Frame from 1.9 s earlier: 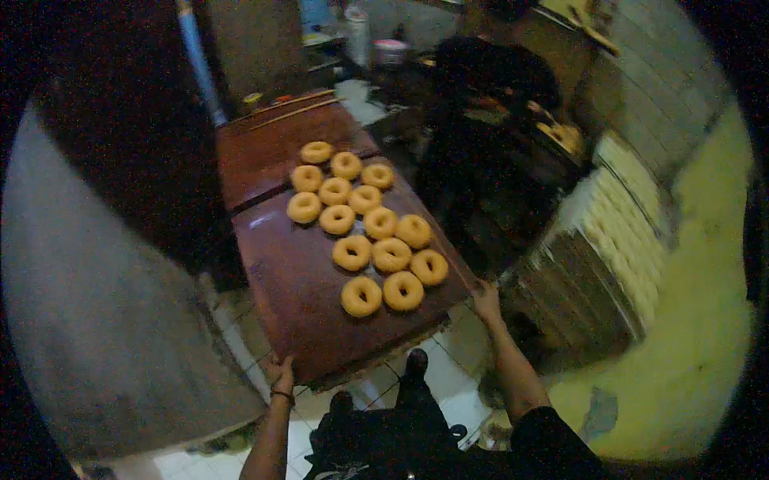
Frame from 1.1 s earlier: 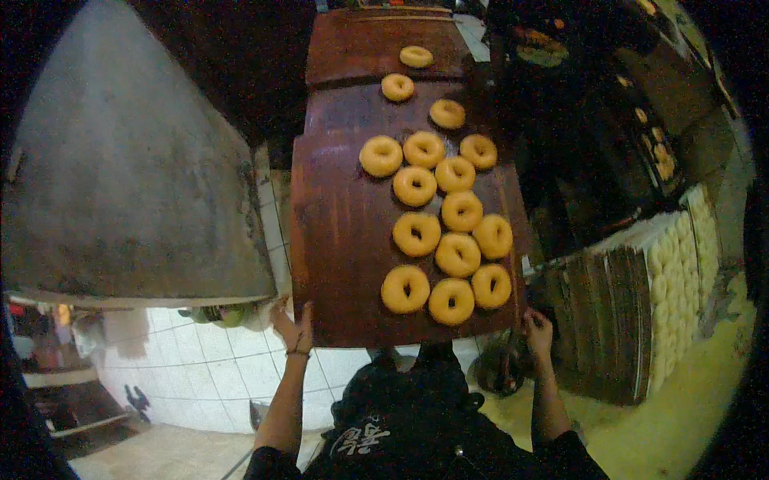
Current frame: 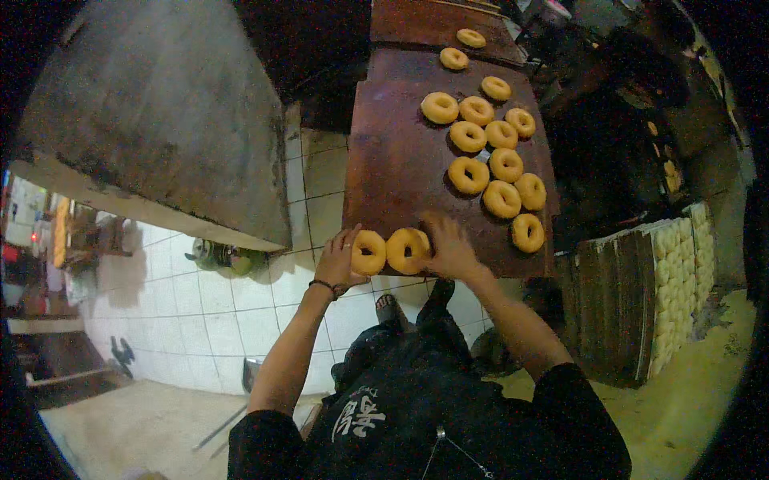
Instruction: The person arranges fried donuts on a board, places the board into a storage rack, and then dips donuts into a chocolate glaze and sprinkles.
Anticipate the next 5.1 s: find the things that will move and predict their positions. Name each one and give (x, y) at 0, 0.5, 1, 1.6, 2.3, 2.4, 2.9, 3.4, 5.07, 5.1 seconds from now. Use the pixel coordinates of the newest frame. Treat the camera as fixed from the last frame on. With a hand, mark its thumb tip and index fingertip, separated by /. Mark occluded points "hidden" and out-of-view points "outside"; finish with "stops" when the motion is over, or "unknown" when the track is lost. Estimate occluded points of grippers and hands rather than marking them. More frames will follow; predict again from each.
fried donut: (469, 175) (456, 248) (459, 255) (443, 258) stops
fried donut: (501, 199) (501, 199) (490, 246) (489, 259) (481, 257) (480, 264) stops
fried donut: (526, 232) (526, 232) (526, 232) (526, 232) (524, 260) (514, 261) stops
fried donut: (530, 191) (530, 191) (530, 191) (545, 193) (555, 259) (554, 257) (542, 262) stops
fried donut: (440, 108) (440, 108) (440, 108) (440, 108) (440, 108) (440, 108) (441, 116) (364, 204) (343, 214) (343, 214)
fried donut: (467, 137) (467, 137) (467, 137) (467, 137) (467, 137) (467, 137) (467, 137) (433, 171) (388, 214) (388, 214)
fried donut: (519, 122) (519, 122) (519, 122) (519, 122) (519, 122) (519, 122) (519, 122) (519, 122) (518, 134) (517, 144)
left hand: (363, 281)/(357, 227) (408, 282)/(412, 232) (448, 284)/(459, 235) (491, 286)/(506, 240) (507, 285)/(519, 238) (501, 269)/(503, 221) (425, 140)/(426, 122) (350, 217)/(343, 200) (310, 192)/(311, 187) (320, 182)/(319, 178)
right hand: (421, 256)/(429, 214) (457, 277)/(463, 244) (492, 268)/(497, 237) (533, 210)/(541, 196) (546, 263)/(553, 242) (548, 258)/(555, 240) (498, 214)/(505, 201) (440, 205)/(444, 179) (511, 140)/(517, 125) (510, 150)/(515, 134)

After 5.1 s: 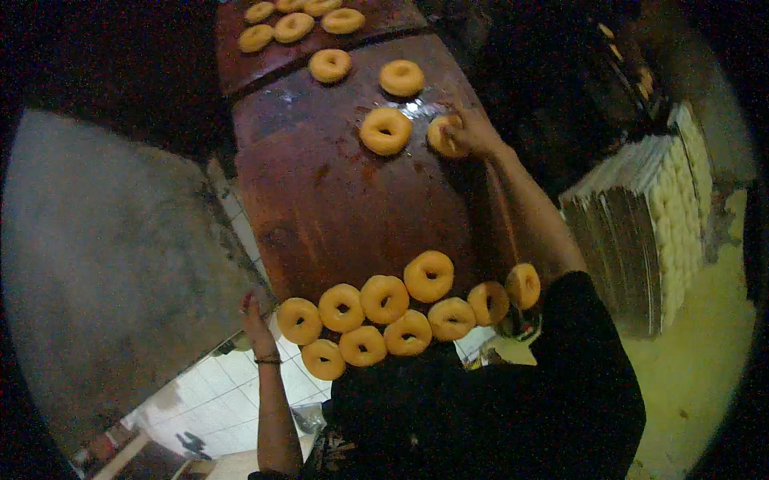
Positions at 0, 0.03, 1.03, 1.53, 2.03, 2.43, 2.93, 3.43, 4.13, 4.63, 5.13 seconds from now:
fried donut: (429, 275) (429, 275) (424, 284) (411, 295) stops
fried donut: (448, 136) (451, 152) (459, 267) stops
fried donut: (386, 131) (386, 131) (510, 248) (500, 252) stops
fried donut: (401, 78) (401, 78) (401, 78) (401, 78) (297, 210) (269, 280) (267, 275) (250, 287) stops
fried donut: (329, 66) (329, 66) (329, 66) (329, 66) (329, 66) (329, 66) (329, 66) (329, 66) (319, 63) (329, 206) (293, 265)
left hand: (251, 307)/(251, 295) (254, 297)/(252, 285) (414, 275)/(405, 252) (243, 324)/(243, 318) (252, 350)/(251, 342) (274, 291)/(269, 253) (261, 309)/(292, 296) (209, 194)/(219, 166) (297, 77)/(325, 60) (299, 196)/(351, 180) (293, 260)/(344, 246)
right hand: (442, 132)/(443, 106) (445, 148)/(445, 120) (505, 250)/(511, 212) (432, 102)/(439, 84) (304, 194)/(304, 170) (363, 318)/(383, 297) (363, 388)/(387, 374) (486, 347)/(494, 348) (421, 412)/(440, 409) (242, 399)/(253, 401) (267, 410)/(292, 417)

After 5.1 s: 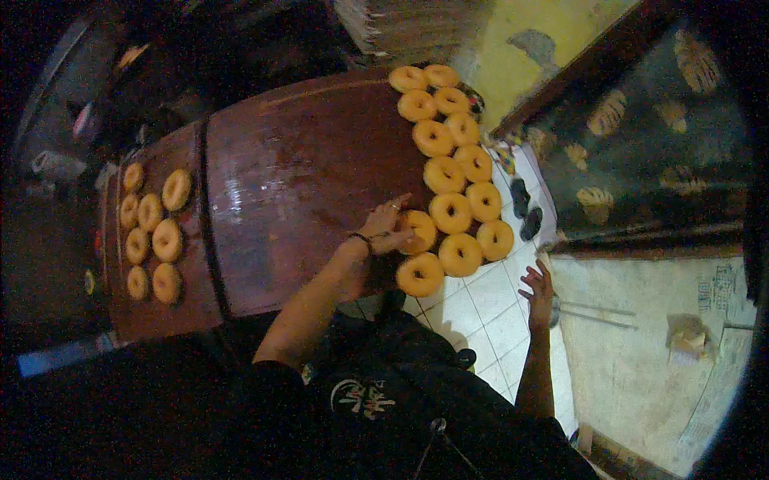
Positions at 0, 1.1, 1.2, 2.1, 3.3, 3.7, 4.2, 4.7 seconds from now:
fried donut: (168, 240) (406, 191) (421, 195) stops
fried donut: (177, 190) (285, 179) (346, 162) (410, 163) stops
fried donut: (150, 212) (150, 212) (150, 212) (150, 212) (360, 124) (390, 114) (394, 102) (394, 102)
fried donut: (138, 245) (138, 245) (138, 245) (138, 245) (138, 245) (138, 245) (138, 245) (159, 245)
fried donut: (138, 283) (138, 283) (138, 283) (138, 283) (138, 283) (138, 283) (138, 283) (170, 280)
left hand: (410, 235)/(404, 195) (292, 204)/(278, 159) (345, 187)/(337, 140) (276, 221)/(265, 206) (362, 142)/(344, 112) (378, 111)/(368, 104) (310, 163)/(312, 158) (170, 283)/(163, 286)
right hand: (532, 279)/(536, 264) (396, 207)/(394, 169) (424, 207)/(431, 169) (345, 205)/(347, 187) (494, 190)/(513, 172) (541, 334)/(549, 330) (503, 273)/(504, 268) (174, 237)/(185, 216)

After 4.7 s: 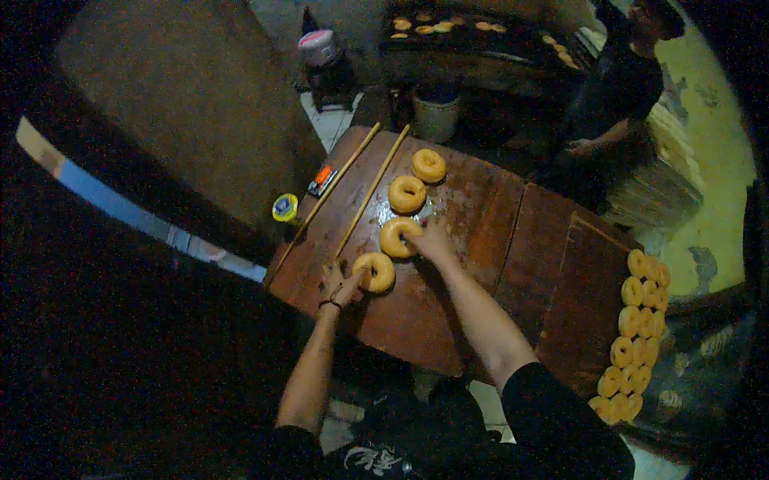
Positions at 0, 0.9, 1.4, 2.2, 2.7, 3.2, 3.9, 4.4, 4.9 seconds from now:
fried donut: (401, 236) (581, 382) (586, 399) stops
fried donut: (374, 272) (464, 261) (464, 261) (591, 346) (593, 371) stops
fried donut: hidden (575, 239) (575, 239) (575, 239) (575, 239) (575, 239) (575, 239) (578, 235) (634, 249)
left hand: (364, 272)/(346, 265) (519, 391)/(515, 381) (442, 278)/(426, 268) (575, 336)/(569, 327) (555, 404)/(542, 396) (497, 433)/(491, 427) outside (455, 473)/(447, 473) (523, 407)/(514, 397)
right hand: (409, 236)/(430, 224) (563, 390)/(581, 361) (593, 382)/(600, 370) (595, 339)/(591, 332) (587, 351)/(588, 335) (609, 306)/(612, 285) (609, 259)/(603, 248) (561, 226)/(564, 201) (616, 240)/(614, 223)

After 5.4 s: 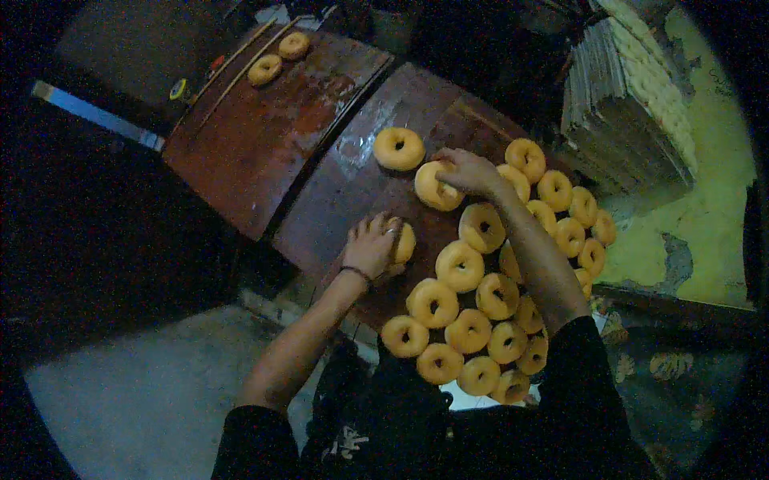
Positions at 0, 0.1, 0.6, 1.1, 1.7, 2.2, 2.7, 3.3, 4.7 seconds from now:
fried donut: (264, 70) (264, 70) (264, 70) (264, 70) (264, 70) (271, 64) (268, 55) (463, 155) (482, 136)
fried donut: (293, 46) (293, 46) (293, 46) (293, 46) (293, 46) (301, 37) (403, 85) (459, 167) (459, 167)
fried donut: (398, 241) (374, 277) (372, 301) stops
fried donut: (439, 185) (412, 225) (404, 255) stops
fried donut: (399, 149) (399, 149) (406, 185) (435, 215) stops
left hand: (396, 268)/(392, 218) (376, 298)/(366, 248) (333, 285)/(311, 247) (393, 232)/(392, 206) (292, 201)/(290, 180) (283, 90)/(263, 55) (276, 74)/(264, 45) (444, 153)/(454, 122) (337, 289)/(344, 291)
right hand: (437, 177)/(438, 161) (415, 213)/(410, 192) (423, 202)/(416, 182) (368, 363)/(369, 354) (338, 338)/(344, 328) (297, 53)/(330, 33) (391, 105)/(404, 58) (566, 392)/(575, 386) (542, 377)/(553, 374)

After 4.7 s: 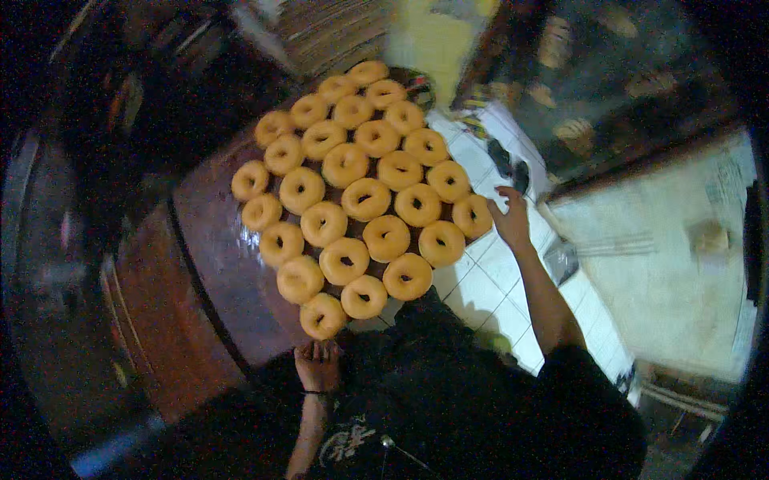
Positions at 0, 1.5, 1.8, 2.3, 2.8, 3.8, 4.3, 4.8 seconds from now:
brown wooden board: (357, 198) (357, 198) (357, 198) (357, 198) (357, 198) (357, 198) (357, 198) (340, 171)
fried donut: (250, 181) (250, 181) (250, 181) (250, 181) (250, 169) (246, 161) stops
left hand: (312, 341)/(321, 337) (380, 403)/(381, 403) (357, 402)/(355, 401) (321, 386)/(316, 383) (320, 421)/(320, 418) (259, 302)/(255, 298) (233, 263)/(229, 267) (225, 259)/(224, 261)
right hand: (487, 209)/(493, 198) (452, 107)/(438, 104) (456, 128)/(440, 124) (453, 171)/(453, 158) (233, 195)/(233, 182) (285, 114)/(282, 99) (470, 152)/(465, 152) (429, 125)/(419, 130)

